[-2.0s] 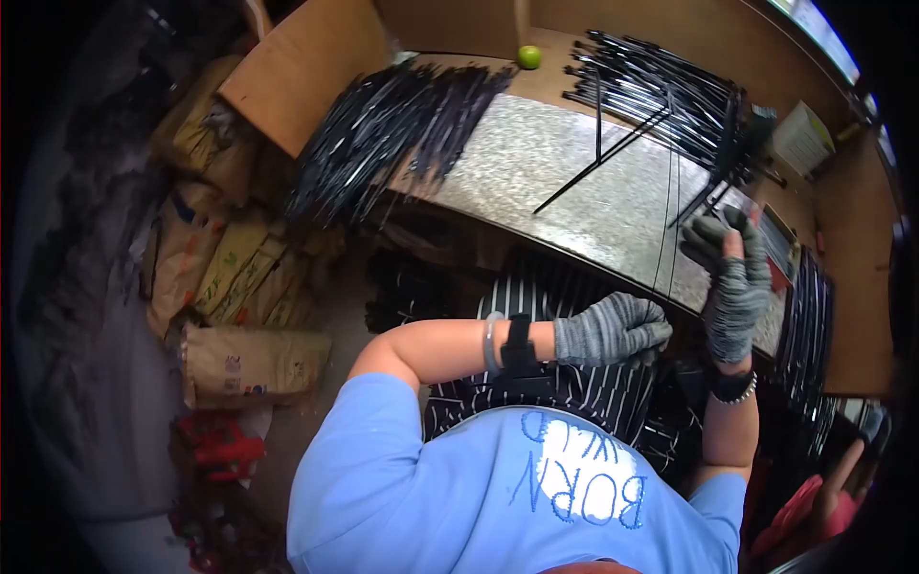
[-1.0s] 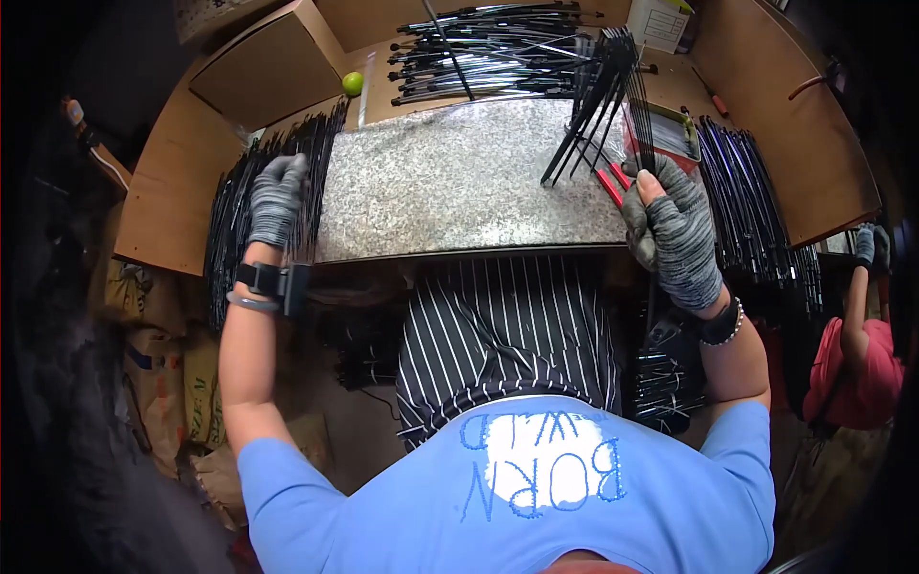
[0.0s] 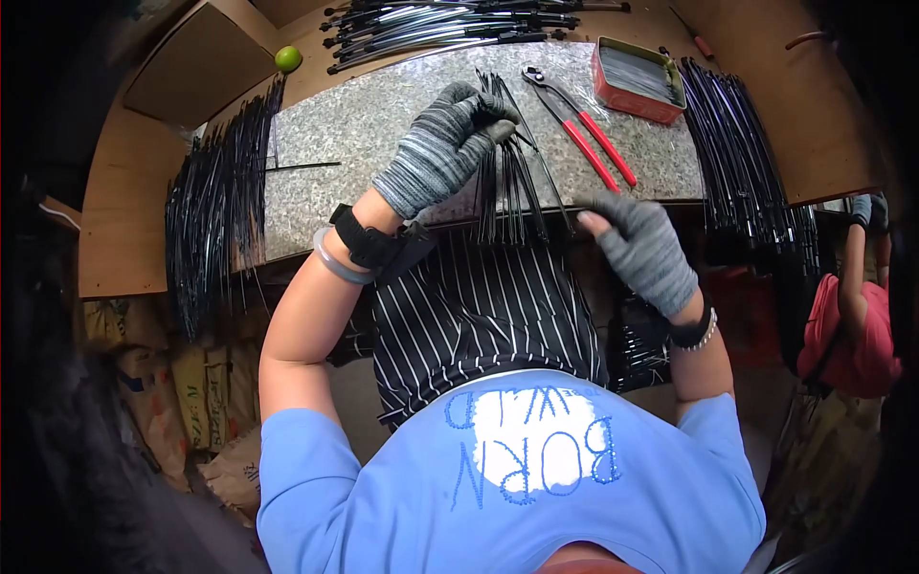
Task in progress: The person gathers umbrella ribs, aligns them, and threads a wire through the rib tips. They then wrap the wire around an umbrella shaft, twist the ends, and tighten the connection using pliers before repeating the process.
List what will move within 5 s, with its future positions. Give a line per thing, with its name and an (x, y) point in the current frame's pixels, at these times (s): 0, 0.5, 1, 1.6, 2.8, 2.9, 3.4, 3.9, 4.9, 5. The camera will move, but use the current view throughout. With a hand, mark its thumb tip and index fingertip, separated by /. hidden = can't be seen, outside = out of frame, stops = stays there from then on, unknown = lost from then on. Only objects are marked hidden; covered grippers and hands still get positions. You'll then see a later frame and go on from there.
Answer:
bundle of black umbrella ribs: (503, 161) (510, 163) (513, 159) (515, 155) (512, 159) (511, 160) (513, 161) (514, 167) (483, 270) (479, 275)
thin silver wire: hidden hidden hidden hidden hidden hidden hidden (518, 230) (434, 351) (431, 354)
thin silver wire: hidden hidden hidden hidden (545, 163) (542, 165) (524, 173) hidden hidden hidden
left hand: (503, 125)/(508, 116) (504, 159)/(510, 129) (534, 197)/(557, 170) (524, 182)/(579, 168) (516, 181)/(556, 171) (515, 187)/(556, 173) (531, 183)/(557, 167) (526, 226)/(534, 168) (475, 343)/(513, 300) (471, 342)/(508, 301)
right hand: (585, 226)/(582, 194) (499, 165)/(497, 145) (513, 170)/(503, 152) (630, 86)/(633, 78) (586, 178)/(572, 157) (589, 173)/(570, 155) (566, 182)/(549, 159) (544, 230)/(533, 198) (591, 215)/(582, 194) (593, 215)/(582, 192)

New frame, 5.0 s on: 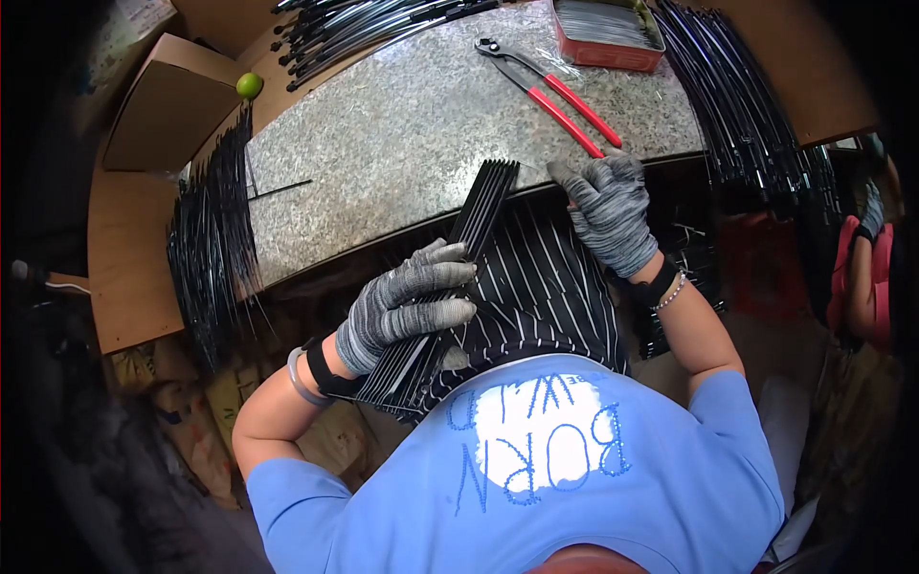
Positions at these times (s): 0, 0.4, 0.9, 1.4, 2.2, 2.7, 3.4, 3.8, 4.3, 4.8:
bundle of black umbrella ribs: (448, 280) (454, 287) (451, 287) (450, 287) (452, 300) (455, 304) (501, 167) (592, 187) (578, 172) (513, 219)
umbrella shaft: hidden hidden hidden hidden hidden hidden hidden hidden (333, 109) (318, 231)
thin silver wire: (412, 367) (392, 410) (387, 410) (387, 409) (384, 417) (389, 420) (476, 87) (589, 113) (550, 79) (478, 124)
left hand: (453, 349)/(479, 305) (451, 347)/(474, 303) (447, 355)/(470, 310) (448, 352)/(469, 309) (445, 377)/(472, 327) (455, 386)/(481, 333) (543, 271)/(558, 199) (391, 52)/(384, 44) (308, 60)/(319, 33) (279, 210)/(279, 131)
right hand: (579, 187)/(561, 165) (583, 196)/(559, 177) (580, 198)/(555, 177) (574, 199)/(549, 179) (557, 203)/(533, 186) (553, 206)/(530, 183) (516, 256)/(494, 190) (566, 222)/(545, 202) (550, 205)/(534, 187) (487, 257)/(472, 246)

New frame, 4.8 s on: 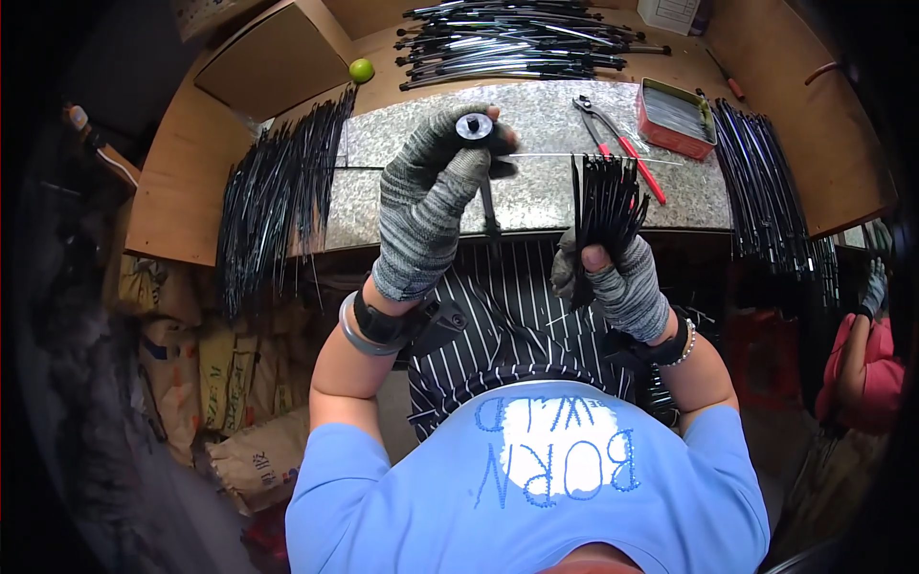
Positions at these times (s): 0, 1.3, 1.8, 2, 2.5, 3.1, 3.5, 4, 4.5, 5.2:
bundle of black umbrella ribs: (603, 230) (567, 203) (561, 205) (560, 198) (562, 193) (559, 207) (559, 205) (556, 214) (561, 216) (553, 214)
umbrella shaft: (484, 179) (523, 210) (533, 218) (534, 217) (542, 217) (551, 219) (550, 217) (551, 223) stops
thin silver wire: (596, 156) (534, 126) (559, 139) (555, 134) (578, 135) (578, 131) (565, 130) (575, 150) stops
left hand: (470, 149)/(478, 100) (519, 155)/(510, 103) (528, 154)/(529, 116) (516, 149)/(534, 121) (529, 141)/(527, 107) (534, 145)/(542, 118) (541, 142)/(539, 115) (533, 150)/(539, 123) (536, 150)/(535, 125) (520, 144)/(554, 129)
right hand: (583, 249)/(562, 247) (551, 219)/(533, 228) (550, 216)/(531, 205) (545, 209)/(528, 196) (543, 207)/(545, 184) (560, 194)/(546, 185) (567, 199)/(580, 179) (568, 206)/(572, 195) unknown

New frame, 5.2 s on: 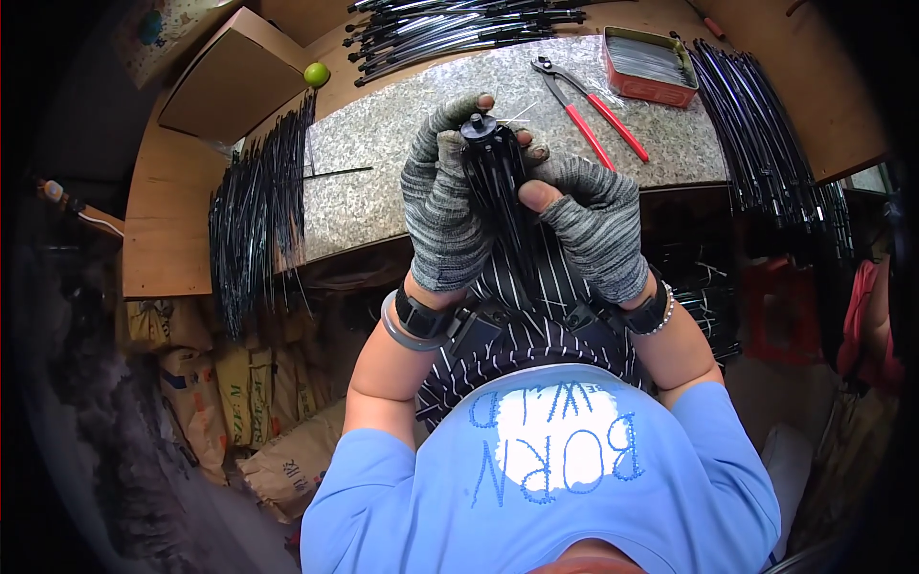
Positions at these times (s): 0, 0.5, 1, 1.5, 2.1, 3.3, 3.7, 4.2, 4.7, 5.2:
bundle of black umbrella ribs: (503, 201) (491, 208) (481, 221) (495, 234) (503, 249) (415, 200) (423, 193) (409, 169) (410, 198) (413, 196)
umbrella shaft: (507, 215) (499, 222) (497, 234) (508, 247) (509, 259) (416, 192) (422, 186) (407, 162) (407, 188) (411, 188)
red-handled pliers: (587, 112) (587, 112) (587, 112) (587, 112) (587, 112) (587, 112) (584, 113) (559, 162) (548, 232) (541, 232)
thin silver wire: (510, 122) (493, 126) (480, 173) (485, 176) (496, 203) (437, 176) (447, 170) (431, 140) (433, 173) (434, 174)
left hand: (442, 133)/(488, 105) (433, 127)/(500, 90) (517, 171)/(508, 150) (515, 181)/(510, 147) (532, 210)/(524, 172) (460, 167)/(455, 153) (460, 160)/(453, 147) (441, 142)/(441, 128) (453, 163)/(447, 134) (452, 173)/(459, 147)
right hand: (525, 195)/(518, 174) (501, 229)/(497, 203) (534, 206)/(551, 145) (519, 227)/(514, 199) (518, 237)/(513, 209) (569, 143)/(592, 119) (604, 150)/(621, 134) (630, 214)/(617, 181) (617, 305)/(607, 268) (603, 336)/(584, 245)

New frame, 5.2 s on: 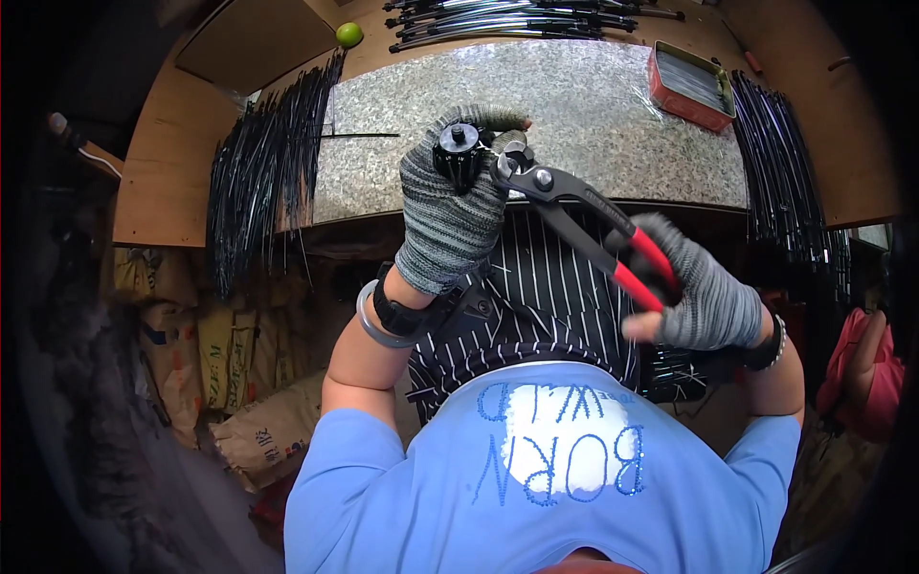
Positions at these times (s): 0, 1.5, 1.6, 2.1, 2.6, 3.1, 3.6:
bundle of black umbrella ribs: (459, 166) (489, 172) (503, 178) (444, 148) (633, 86) (562, 93) (571, 93)
umbrella shaft: (459, 158) (489, 161) (503, 168) (493, 195) (670, 32) outside (565, 1)
red-handled pliers: (592, 227) (613, 205) (626, 202) (649, 142) (722, 158) stops
thin silver wire: (488, 148) (512, 145) hidden hidden hidden hidden hidden
left hand: (505, 151)/(518, 126) (540, 155)/(543, 130) (547, 158)/(549, 134) (382, 65)/(427, 43) (590, 108)/(583, 90) (575, 32)/outside (582, 15)/outside
right hand: (636, 339)/(621, 247) (651, 256)/(645, 224) (661, 247)/(667, 227) (654, 185)/(677, 142) (587, 92)/(580, 37) (581, 114)/(630, 28) (591, 54)/(600, 9)

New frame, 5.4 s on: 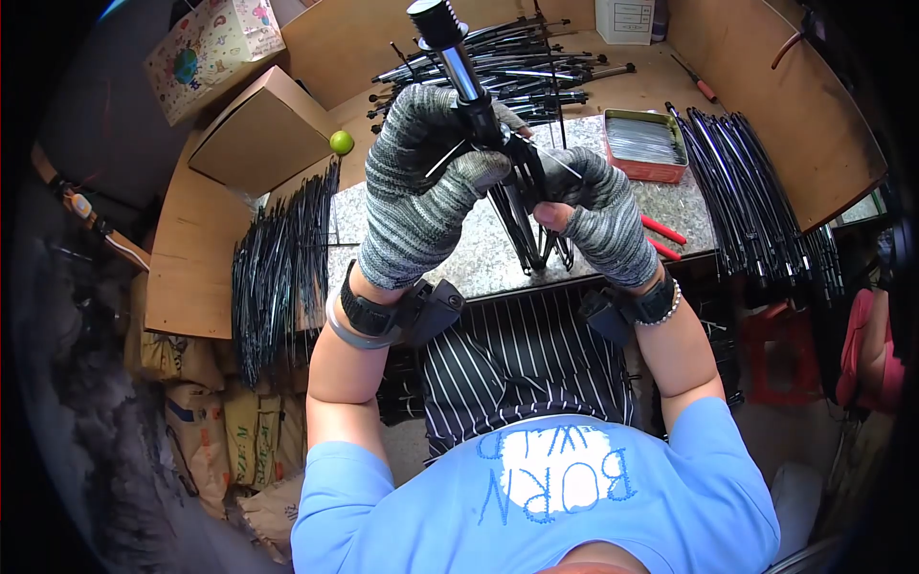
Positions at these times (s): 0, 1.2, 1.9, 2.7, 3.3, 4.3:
bundle of black umbrella ribs: (526, 198) (516, 206) (530, 214) (539, 223) stops
umbrella shaft: (491, 136) (494, 120) (510, 135) (527, 135) (526, 140) (529, 132)
thin silver wire: (534, 149) hidden (536, 133) (563, 121) (571, 130) (564, 131)
left hand: (497, 163)/(484, 111) (522, 145)/(484, 108) (503, 179)/(483, 74) (549, 188)/(546, 109) (557, 183)/(558, 112) (537, 150)/(538, 101)
right hand: (537, 211)/(533, 179) (518, 207)/(514, 160) (534, 202)/(514, 166) (545, 225)/(534, 186) (540, 223)/(545, 191) (548, 217)/(550, 189)

